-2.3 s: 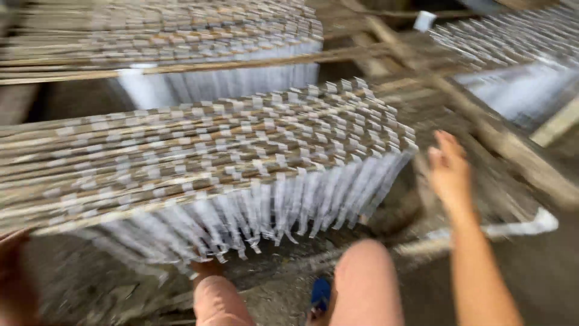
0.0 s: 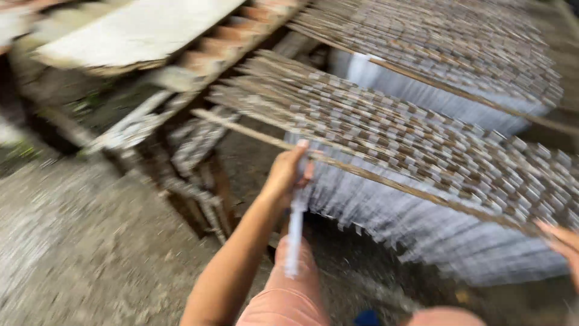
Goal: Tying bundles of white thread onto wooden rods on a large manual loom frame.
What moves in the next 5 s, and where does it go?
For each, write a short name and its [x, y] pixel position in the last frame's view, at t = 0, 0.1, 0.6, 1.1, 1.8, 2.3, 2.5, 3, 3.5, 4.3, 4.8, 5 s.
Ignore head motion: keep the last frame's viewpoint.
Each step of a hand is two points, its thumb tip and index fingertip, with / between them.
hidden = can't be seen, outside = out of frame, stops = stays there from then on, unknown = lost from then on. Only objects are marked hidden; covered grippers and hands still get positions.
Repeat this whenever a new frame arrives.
light brown wooden rod: [380, 179] [377, 181] [417, 210] [408, 210] [385, 207] stops
bundle of white threads: [298, 199] [291, 206] [337, 213] [357, 218] [349, 217] [344, 218] [344, 218] [339, 216] [341, 214] [350, 203] [308, 195] [306, 196]
left hand: [307, 148]/[311, 162] [309, 153]/[316, 160] [375, 183]/[385, 193] [382, 220]/[380, 215] [361, 213]/[363, 212] [352, 206]/[357, 209] [355, 209]/[357, 212] [351, 207]/[352, 210] [360, 212]/[361, 218] [345, 185]/[347, 201] [326, 177]/[322, 195] [323, 176]/[323, 194]
right hand: [552, 243]/[543, 227] [549, 247]/[534, 232] [525, 256]/[527, 243] [539, 259]/[547, 254] [387, 215]/[386, 211] [397, 219]/[397, 221] [397, 219]/[395, 221] [410, 228]/[408, 231] [375, 217]/[375, 212] [400, 218]/[387, 217] [484, 248]/[476, 249] [559, 274]/[544, 274]

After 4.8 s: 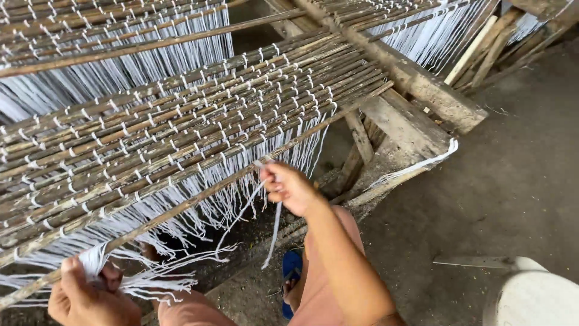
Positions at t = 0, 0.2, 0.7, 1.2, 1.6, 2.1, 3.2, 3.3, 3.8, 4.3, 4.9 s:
bundle of white threads: [104, 272] [107, 273] [103, 280] [126, 273] [126, 272] [126, 271] [122, 269] [123, 270] [115, 275] [104, 273] [126, 264]
left hand: [69, 263]/[89, 282] [68, 263]/[94, 275] [64, 270]/[82, 285] [88, 259]/[104, 270] [85, 250]/[118, 254] [123, 263]/[128, 257] [120, 261]/[126, 259] [118, 262]/[122, 260] [111, 264]/[115, 267] [110, 261]/[110, 263] [126, 259]/[130, 260]
right hand: [265, 165]/[262, 172] [311, 138]/[306, 146] [333, 126]/[332, 131] [317, 170]/[307, 185] [312, 172]/[315, 179] [186, 246]/[177, 244] [124, 252]/[124, 245] [119, 253]/[119, 247] [199, 210]/[190, 213] [303, 138]/[291, 153] [263, 261]/[272, 259]

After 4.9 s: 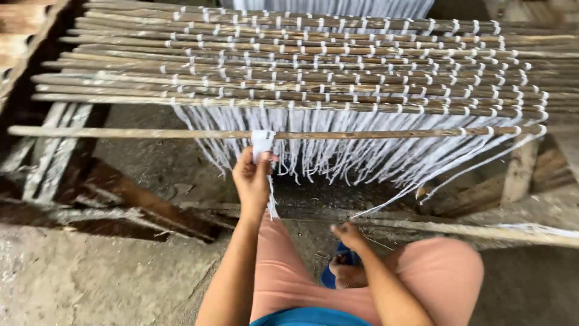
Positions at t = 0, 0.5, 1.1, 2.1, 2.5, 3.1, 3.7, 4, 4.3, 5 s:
bundle of white threads: [264, 156] [259, 159] [260, 154] [249, 158] [250, 160] [259, 150] [258, 152] [252, 153] stops
left hand: [266, 152]/[268, 155] [255, 154]/[261, 155] [256, 157]/[261, 155] [251, 149]/[251, 155] [251, 153]/[250, 155] [257, 157]/[260, 154] [256, 159]/[260, 156] [252, 158]/[256, 154] [252, 156]/[257, 156] [252, 161]/[256, 157]
right hand: [333, 226]/[339, 229] [270, 153]/[271, 147] [274, 149]/[273, 145] [404, 141]/[385, 145] [374, 170]/[356, 173] [271, 162]/[270, 155] [265, 154]/[265, 146] [290, 147]/[287, 147] [345, 144]/[328, 152] [315, 205]/[316, 213]

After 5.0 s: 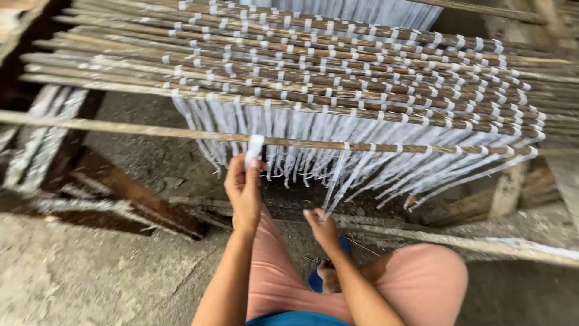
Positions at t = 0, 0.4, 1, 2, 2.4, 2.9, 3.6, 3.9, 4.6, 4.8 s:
bundle of white threads: [254, 154] [259, 150] [258, 149] [247, 154] [244, 154] [243, 153] [250, 150] [220, 146] stops
left hand: [253, 161]/[257, 157] [253, 158]/[261, 157] [250, 157]/[253, 160] [258, 158]/[257, 162] [242, 157]/[255, 160] [239, 157]/[253, 159] [243, 161]/[246, 159] [212, 151]/[218, 151] [212, 151]/[230, 154] [213, 150]/[229, 151]
right hand: [310, 208]/[310, 216] [307, 223]/[311, 234] [258, 152]/[260, 147] [266, 157]/[259, 148] [307, 150]/[288, 157] [297, 176]/[280, 189] [259, 171]/[258, 168] [264, 152]/[260, 148] [235, 147]/[235, 144] [228, 149]/[231, 143]

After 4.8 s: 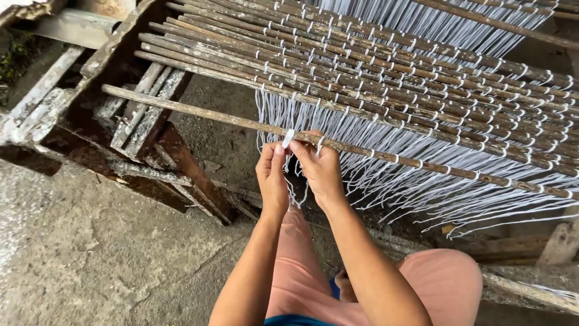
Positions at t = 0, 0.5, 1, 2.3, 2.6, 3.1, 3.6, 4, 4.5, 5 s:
bundle of white threads: [288, 140] [285, 138] [267, 129] [264, 135] [265, 139] [259, 136] [241, 128] [237, 130] [239, 135] [227, 123]
left hand: [280, 143]/[293, 146] [277, 144]/[286, 144] [265, 129]/[272, 138] [254, 140]/[264, 144] [253, 143]/[263, 146] [252, 143]/[257, 144] [240, 129]/[248, 134] [227, 136]/[237, 139] [232, 146]/[235, 146] [214, 128]/[219, 129]
right hand: [293, 145]/[295, 139] [298, 144]/[299, 139] [324, 143]/[304, 147] [309, 236]/[317, 245] [273, 161]/[268, 157] [284, 139]/[278, 141] [288, 159]/[274, 161] [295, 208]/[295, 214] [241, 153]/[236, 145] [265, 149]/[254, 150]

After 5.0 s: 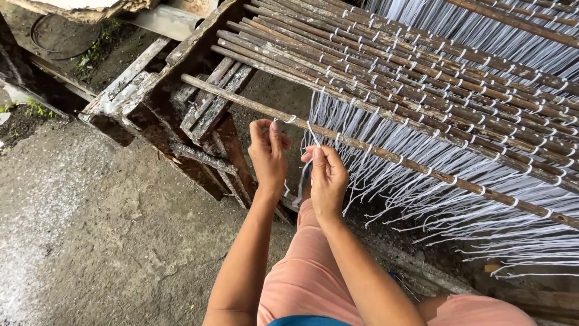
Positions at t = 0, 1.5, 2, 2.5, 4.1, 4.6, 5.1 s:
brown wooden rod: [489, 11] [489, 11] [489, 11] [489, 11] outside [489, 35] [443, 130]
bundle of white threads: hidden outside outside outside outside [390, 71] [345, 184]
right hand: [317, 151]/[306, 151] outside outside outside outside unknown

